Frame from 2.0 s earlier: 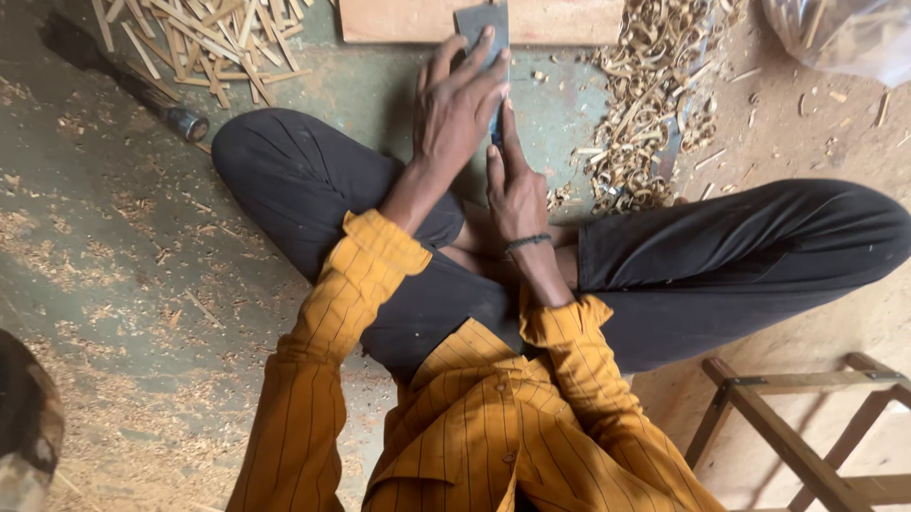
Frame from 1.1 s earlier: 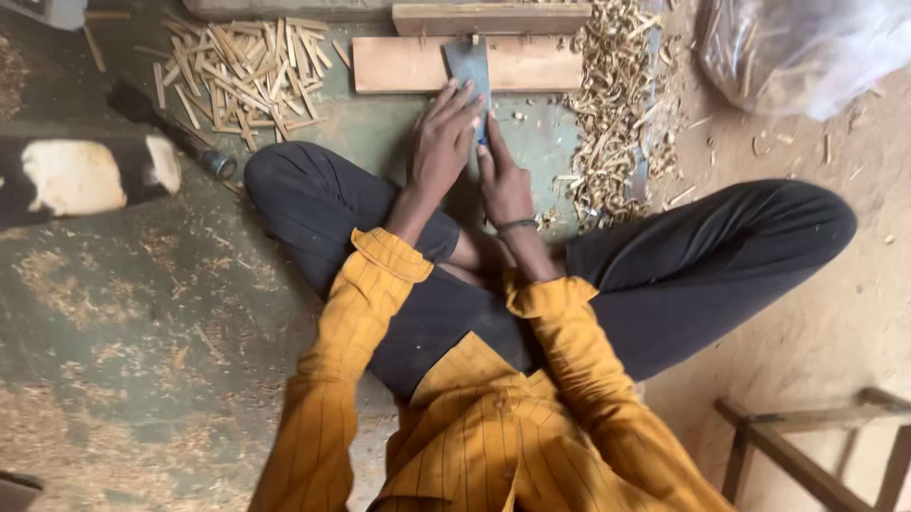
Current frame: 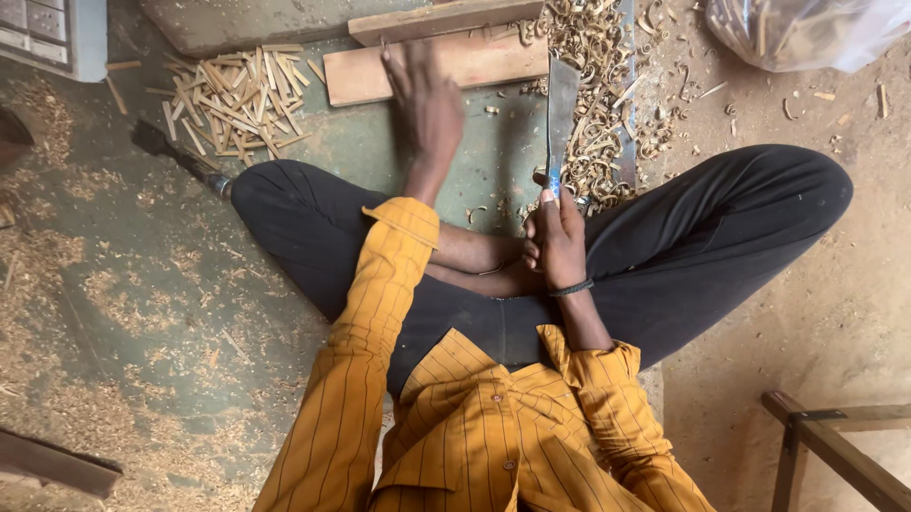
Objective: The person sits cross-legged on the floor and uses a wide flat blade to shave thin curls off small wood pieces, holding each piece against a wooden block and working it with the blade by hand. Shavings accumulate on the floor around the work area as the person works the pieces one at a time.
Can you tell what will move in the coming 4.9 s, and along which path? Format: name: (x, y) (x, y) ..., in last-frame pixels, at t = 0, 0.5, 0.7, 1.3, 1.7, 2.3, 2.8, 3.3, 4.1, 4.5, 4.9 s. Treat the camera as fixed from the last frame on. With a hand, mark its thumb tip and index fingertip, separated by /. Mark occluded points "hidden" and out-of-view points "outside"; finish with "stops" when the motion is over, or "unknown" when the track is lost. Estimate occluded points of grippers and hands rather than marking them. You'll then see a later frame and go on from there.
wide flat scraper with blue collar and wooden handle: (558, 139) (555, 139) (557, 136) (555, 144) (545, 143) (548, 133) (541, 134) (519, 138) stops
small thin wood stick: hidden hidden hidden hidden outside (429, 52) stops
left hand: (448, 76)/(427, 37) (487, 82)/(451, 36) (517, 95)/(510, 32) outside outside (447, 76)/(442, 63) (452, 89)/(420, 53) (465, 86)/(423, 57) (455, 70)/(446, 72) (461, 77)/(448, 73) (466, 74)/(458, 58)
right hand: (548, 194)/(536, 177) (544, 196)/(532, 181) (543, 197)/(532, 182) (542, 197)/(530, 182) (533, 199)/(525, 184) (536, 191)/(531, 174) (530, 192)/(528, 175) (515, 200)/(531, 173) stops

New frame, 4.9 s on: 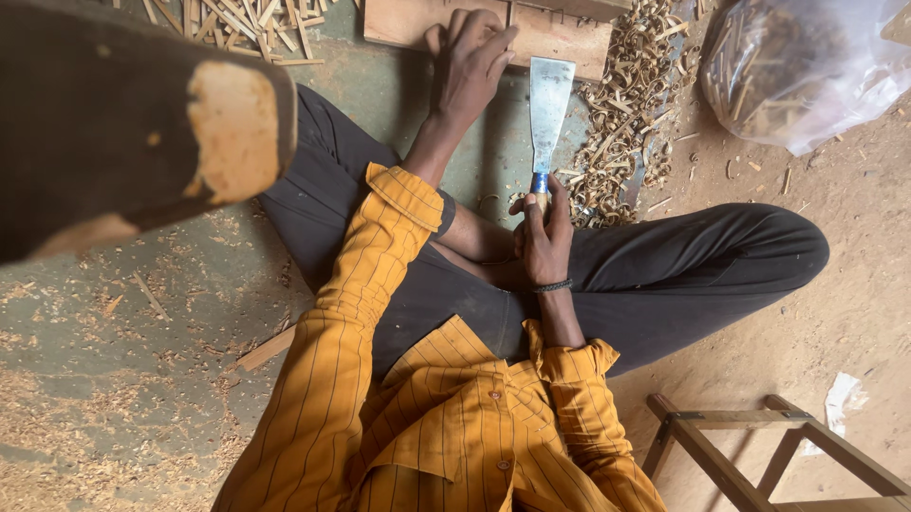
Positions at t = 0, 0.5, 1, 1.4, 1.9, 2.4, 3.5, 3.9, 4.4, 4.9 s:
wide flat scraper with blue collar and wooden handle: (545, 138) (545, 138) (580, 134) (524, 134) (496, 127) (499, 100) (490, 80) (558, 119) (560, 142) (523, 140)
small thin wood stick: (508, 17) (508, 17) (508, 17) (508, 17) (508, 17) (508, 17) (508, 17) (508, 17) (492, 37) (498, 51)
left hand: (511, 55)/(511, 35) (508, 51)/(502, 54) (509, 54)/(508, 30) (479, 65)/(479, 29) (493, 100)/(491, 75) (490, 69)/(499, 50) (488, 94)/(496, 125) (527, 126)/(523, 148) (505, 31)/(491, 37) (481, 42)/(466, 43)
right hand: (533, 196)/(547, 172) (532, 196)/(547, 172) (550, 195)/(586, 158) (515, 196)/(541, 155) (493, 185)/(510, 145) (489, 159)/(505, 121) (484, 135)/(504, 96) (538, 179)/(562, 145) (548, 195)/(567, 161) (516, 193)/(538, 155)

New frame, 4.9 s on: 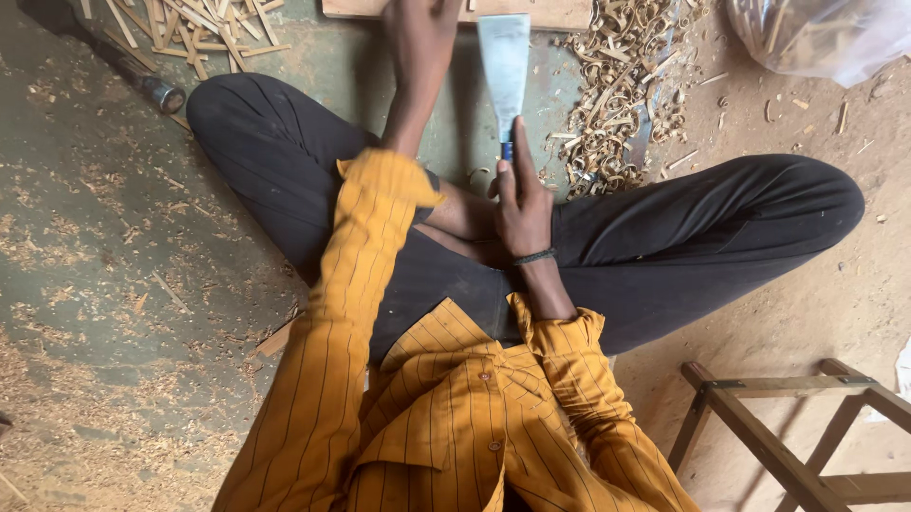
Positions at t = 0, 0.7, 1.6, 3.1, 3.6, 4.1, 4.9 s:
wide flat scraper with blue collar and wooden handle: (505, 102) (468, 83) (473, 85) (539, 95) (570, 91) (516, 87) (463, 53)
left hand: outside/(438, 1) (472, 95)/(486, 120) (478, 92)/(486, 121) outside unknown
right hand: (503, 162)/(524, 117) (474, 148)/(490, 101) (478, 148)/(492, 101) (529, 155)/(519, 138) (529, 153)/(527, 147) (503, 145)/(515, 118) (470, 103)/(481, 64)

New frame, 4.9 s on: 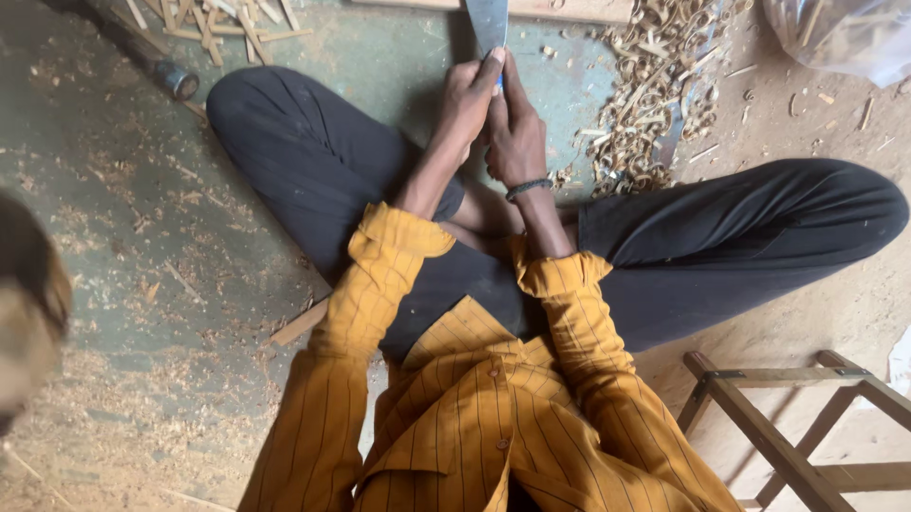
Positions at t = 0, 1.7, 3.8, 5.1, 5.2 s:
wide flat scraper with blue collar and wooden handle: (492, 40) (607, 100) (770, 102) (517, 100) (508, 97)
left hand: (497, 55)/(500, 90) (518, 10)/(508, 17) unknown
right hand: (499, 94)/(511, 53) (551, 165)/(564, 165) (687, 159)/(696, 143) (516, 172)/(535, 130) (514, 160)/(527, 120)

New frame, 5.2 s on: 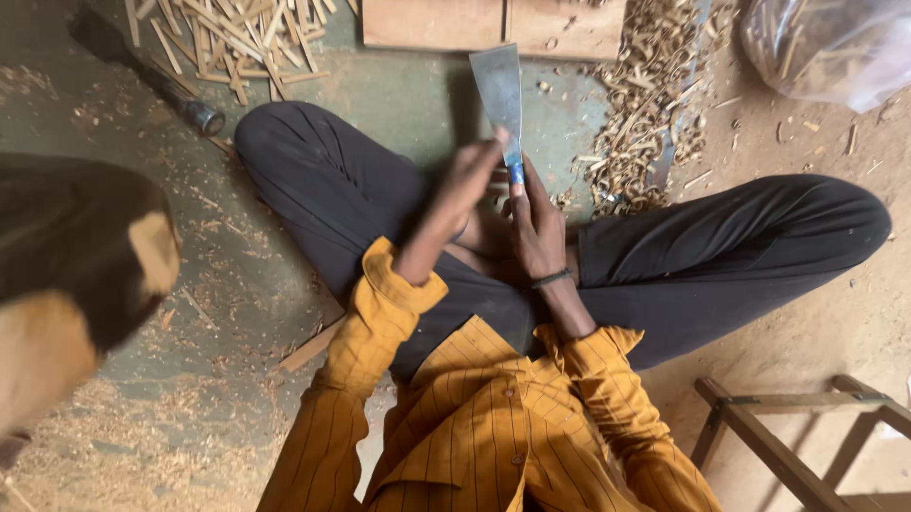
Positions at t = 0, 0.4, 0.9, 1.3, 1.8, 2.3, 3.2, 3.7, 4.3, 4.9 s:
wide flat scraper with blue collar and wooden handle: (508, 128) (509, 124) (504, 87) (497, 127) (505, 126) (508, 77) (581, 136) (524, 131) (511, 132) (508, 104)
small thin wood stick: (507, 20) (507, 20) (507, 20) (507, 20) (507, 20) (507, 11) outside (507, 31) (507, 31) hidden
left hand: (497, 126)/(510, 152) (513, 143)/(527, 158) (509, 110)/(521, 140) (501, 147)/(516, 153) (507, 146)/(520, 170) (509, 101)/(515, 138) (502, 17)/(494, 12) (498, 64)/(488, 77) (516, 146)/(527, 160) (517, 118)/(523, 148)
right hand: (516, 185)/(527, 148) (519, 181)/(528, 147) (512, 140)/(522, 106) (508, 184)/(519, 139) (514, 190)/(523, 143) (512, 140)/(524, 102) (565, 190)/(561, 171) (524, 188)/(545, 145) (517, 188)/(526, 145) (511, 160)/(528, 121)

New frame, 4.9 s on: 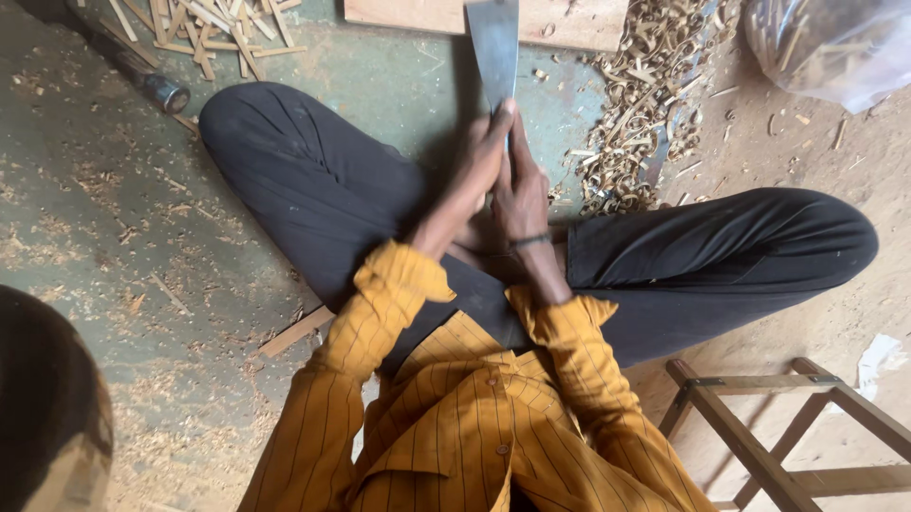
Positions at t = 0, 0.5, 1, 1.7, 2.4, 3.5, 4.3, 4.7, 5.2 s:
wide flat scraper with blue collar and wooden handle: (500, 88) (566, 81) (650, 154) (648, 150) (711, 146) (649, 126) (535, 134) (517, 132) (520, 117)
small thin wood stick: hidden hidden hidden hidden (622, 138) (558, 192) (471, 76) stops
left hand: (508, 103)/(513, 134) (499, 57)/(500, 76) outside (583, 32)/(592, 11) (591, 117)/(598, 114) (531, 199)/(539, 185) (455, 74)/(451, 76) (462, 77)/(452, 79) (463, 72)/(447, 69)
right hand: (500, 149)/(520, 107) (551, 147)/(525, 135) (615, 211)/(587, 201) (612, 210)/(589, 199) (626, 188)/(633, 188) (591, 172)/(593, 172) (538, 184)/(557, 134) (522, 189)/(531, 144) (520, 186)/(528, 145)

